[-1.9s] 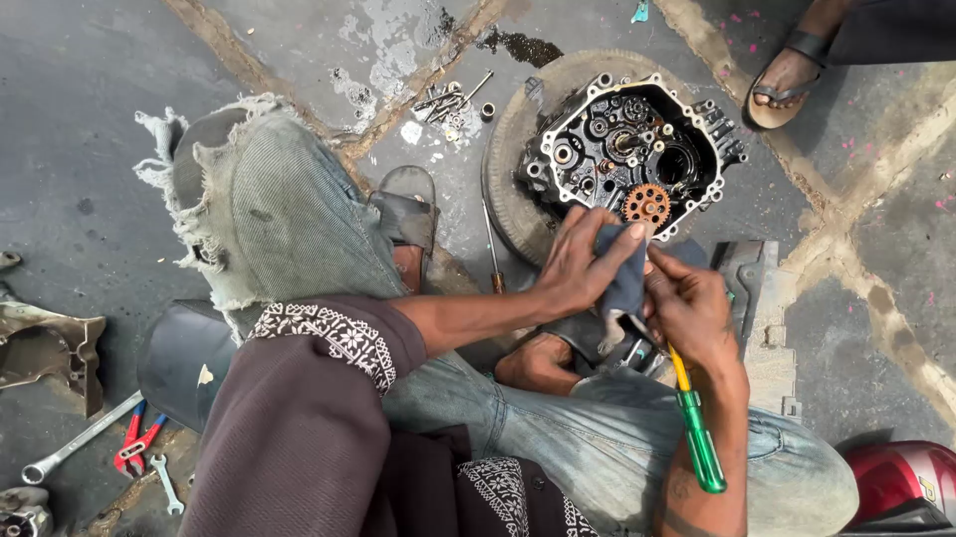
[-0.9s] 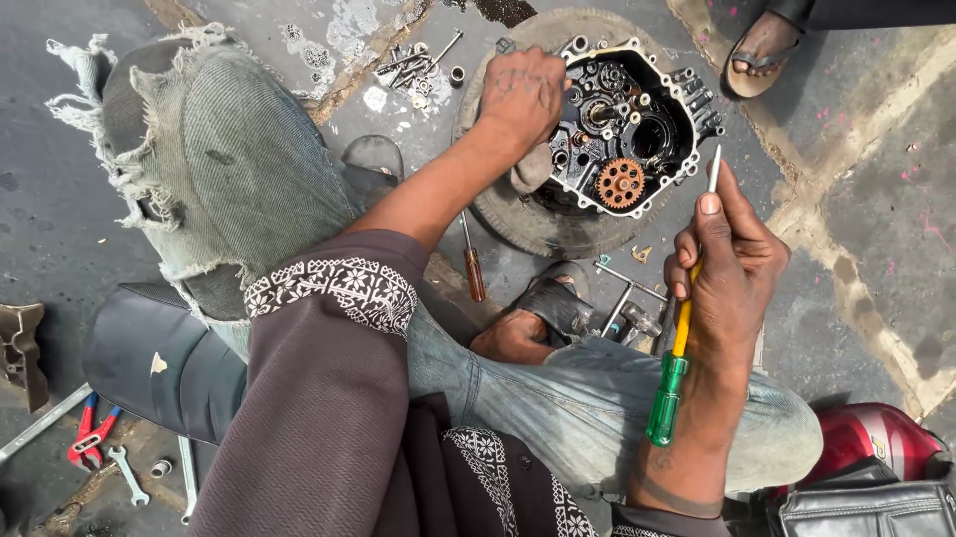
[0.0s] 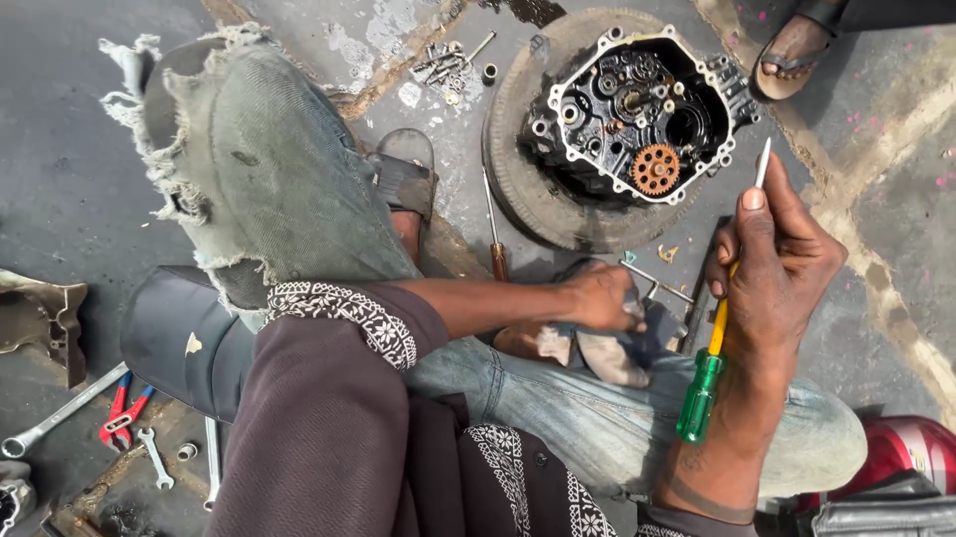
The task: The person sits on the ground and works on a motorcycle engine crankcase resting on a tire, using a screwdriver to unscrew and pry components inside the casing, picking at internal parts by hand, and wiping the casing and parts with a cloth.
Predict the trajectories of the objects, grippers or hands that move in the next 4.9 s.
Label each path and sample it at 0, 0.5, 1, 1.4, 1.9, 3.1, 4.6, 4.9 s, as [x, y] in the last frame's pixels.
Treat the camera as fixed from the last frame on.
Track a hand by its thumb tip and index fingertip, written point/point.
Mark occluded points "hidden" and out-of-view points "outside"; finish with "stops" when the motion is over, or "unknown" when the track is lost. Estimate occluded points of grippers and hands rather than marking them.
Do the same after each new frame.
green-handled screwdriver with yellow shaft: [723, 298] [742, 298] [740, 294] [742, 290] [741, 297] [722, 299] [758, 314] [769, 318]
blue-grey cloth: [605, 343] [603, 190] [430, 110] [562, 87] [522, 103] [507, 162] [578, 187] [612, 180]
left hand: [639, 330]/[623, 296] [615, 202]/[626, 188] [506, 87]/[503, 69] [556, 124]/[551, 99] [520, 118]/[520, 101] [585, 148]/[591, 133] [603, 171]/[591, 178] [605, 132]/[624, 114]
right hand: [748, 192]/[761, 149] [781, 190]/[800, 148] [779, 190]/[801, 149] [780, 182]/[801, 140] [781, 187]/[801, 145] [764, 197]/[789, 157] [821, 208]/[853, 167] [828, 218]/[858, 182]

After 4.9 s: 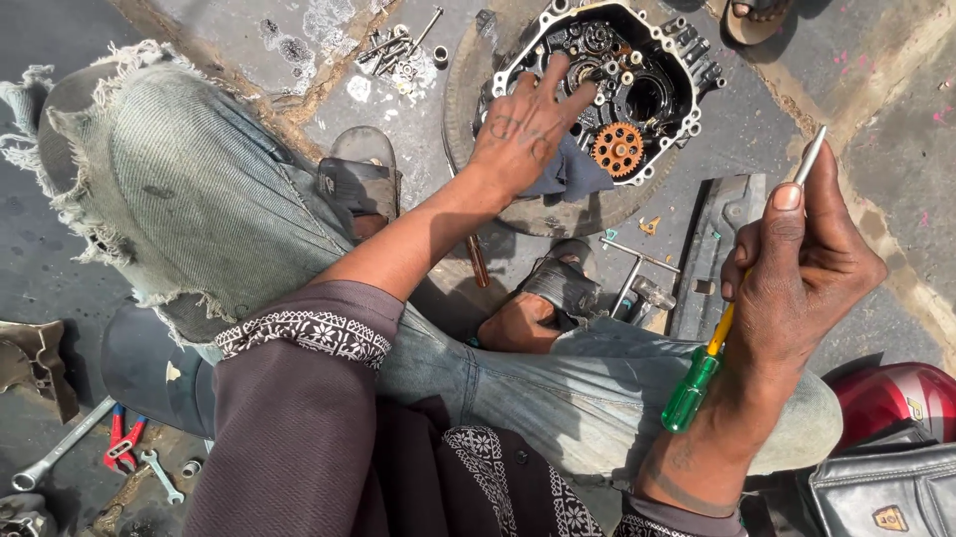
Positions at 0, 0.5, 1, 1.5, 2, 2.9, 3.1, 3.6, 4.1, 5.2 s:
green-handled screwdriver with yellow shaft: [736, 294] [725, 290] [724, 279] [719, 277] [727, 279] [706, 294] [704, 316] [736, 397] [738, 323] [670, 181]
blue-grey cloth: [565, 170] [551, 180] [490, 217] [573, 182] [511, 202] [436, 286] stops
engine crankcase with orange gear: [600, 92] [600, 92] [600, 92] [600, 92] [600, 92] [600, 92] [600, 92] [600, 92] [600, 92] [502, 163]
left hand: [560, 116]/[577, 95] [560, 179]/[554, 178] [532, 266]/[534, 263] [566, 160]/[558, 156] [549, 234]/[560, 210] [572, 166]/[568, 151] [595, 215]/[594, 195] [591, 292]/[597, 287] [586, 190]/[584, 189] [563, 120]/[576, 49]
right hand: [784, 186]/[810, 145] [767, 179]/[794, 139] [769, 162]/[798, 116] [757, 166]/[788, 128] [767, 164]/[799, 126] [740, 180]/[775, 134] [742, 207]/[778, 157] [838, 323]/[797, 256] [816, 223]/[788, 147] [625, 111]/[628, 73]

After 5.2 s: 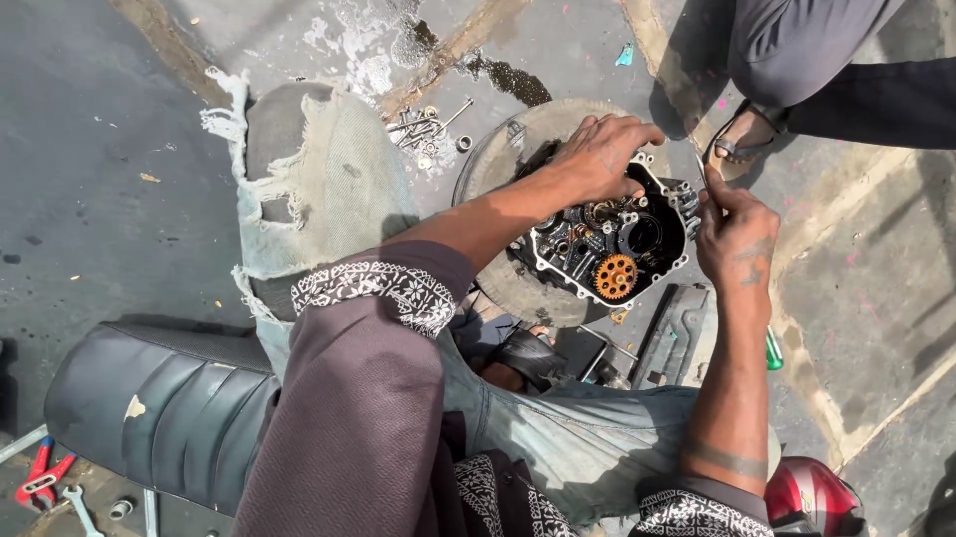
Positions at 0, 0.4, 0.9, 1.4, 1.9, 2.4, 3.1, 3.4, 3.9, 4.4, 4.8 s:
green-handled screwdriver with yellow shaft: [738, 257] [757, 268] [751, 273] [742, 283] [715, 288] [692, 291] [730, 272] [732, 279] [726, 285] [718, 292] [721, 293]
engine crankcase with orange gear: [605, 224] [596, 224] [597, 213] [596, 210] [595, 209] [590, 205] [590, 203] [592, 203] [593, 201] [600, 203] [603, 207]
left hand: [637, 193]/[657, 139] [642, 201]/[650, 172] [653, 195]/[648, 161] [652, 194]/[635, 169] [653, 190]/[640, 162] [651, 182]/[641, 155] [667, 196]/[644, 156] [669, 198]/[644, 158] [665, 193]/[648, 155] [669, 189]/[657, 152] [670, 188]/[659, 150]
right hand: [704, 195]/[710, 167] [684, 214]/[681, 194] [685, 212]/[687, 207] [683, 214]/[679, 211] [673, 211]/[666, 207] [662, 230]/[663, 202] [682, 207]/[680, 199] [686, 211]/[683, 200] [684, 213]/[682, 195] [684, 209]/[682, 199] [690, 211]/[688, 194]

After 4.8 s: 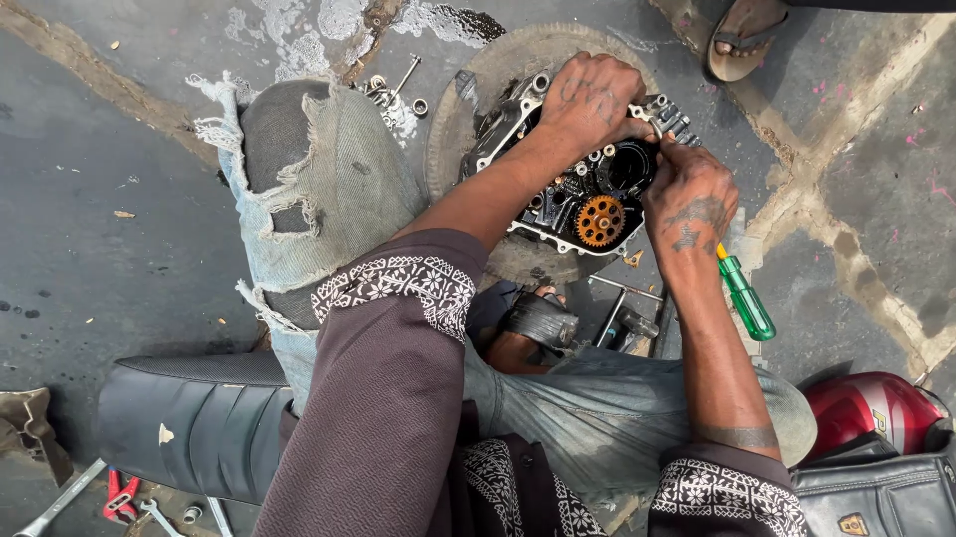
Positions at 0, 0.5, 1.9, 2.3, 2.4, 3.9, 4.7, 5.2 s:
green-handled screwdriver with yellow shaft: [713, 236] [708, 236] [717, 209] [729, 198] [729, 193] [719, 183] [725, 182] [709, 184]
left hand: [647, 137]/[630, 99] [642, 136]/[627, 97] [641, 134]/[628, 93] [635, 142]/[595, 107] [633, 142]/[594, 112] [612, 130]/[612, 102] [604, 125]/[609, 111] [614, 131]/[608, 104]
right hand: [669, 156]/[665, 139] [663, 159]/[655, 142] [657, 143]/[651, 132] [659, 150]/[654, 131] [657, 145]/[651, 128] [642, 140]/[640, 123] [647, 140]/[641, 131] [636, 136]/[633, 123]

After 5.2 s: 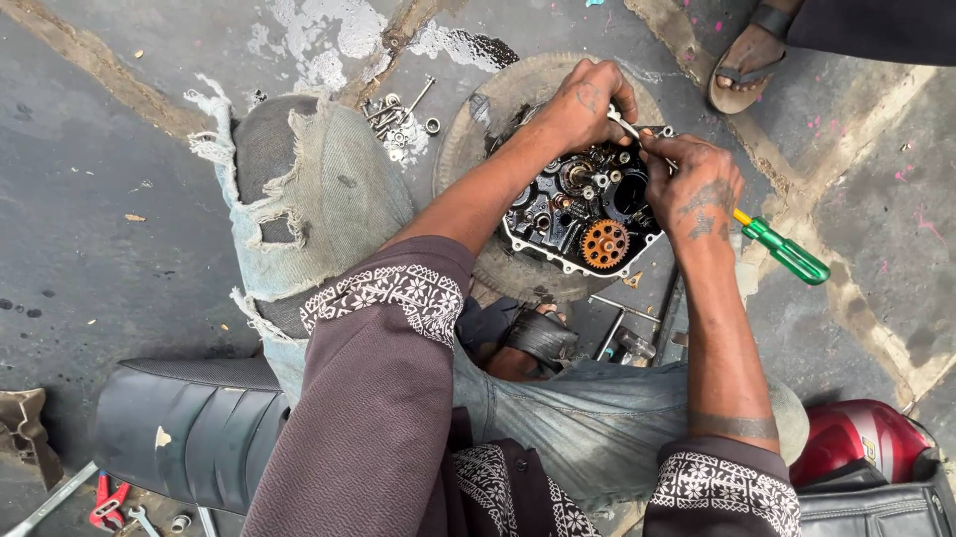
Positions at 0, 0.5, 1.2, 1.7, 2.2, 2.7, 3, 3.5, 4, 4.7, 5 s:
green-handled screwdriver with yellow shaft: [723, 203] [724, 202] [722, 203] [712, 211] [710, 219] [701, 222] stops

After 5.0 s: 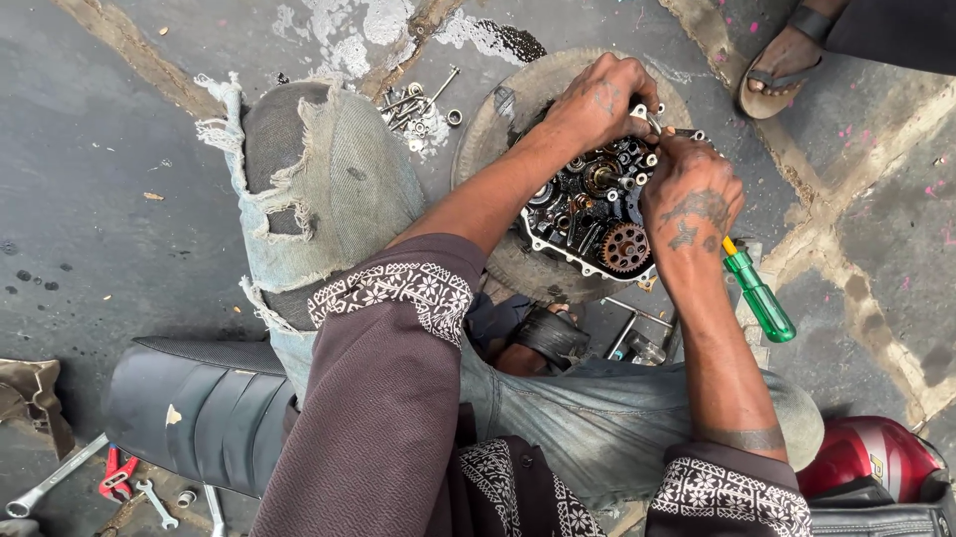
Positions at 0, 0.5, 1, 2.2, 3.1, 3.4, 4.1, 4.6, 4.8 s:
green-handled screwdriver with yellow shaft: [720, 231] [747, 229] [757, 227] [779, 177] [814, 89] [817, 100] [809, 114] stops
left hand: [654, 141]/[647, 108] [641, 117]/[641, 105] [652, 100]/[641, 88] [617, 143]/[629, 86] [675, 109]/[682, 98] [672, 116]/[673, 103] [634, 143]/[652, 105] stops
right hand: [671, 149]/[667, 141] [686, 148]/[687, 131] [691, 153]/[690, 133] [675, 149]/[680, 129] [755, 98]/[731, 122] [702, 101]/[698, 102] [684, 106]/[684, 109] stops

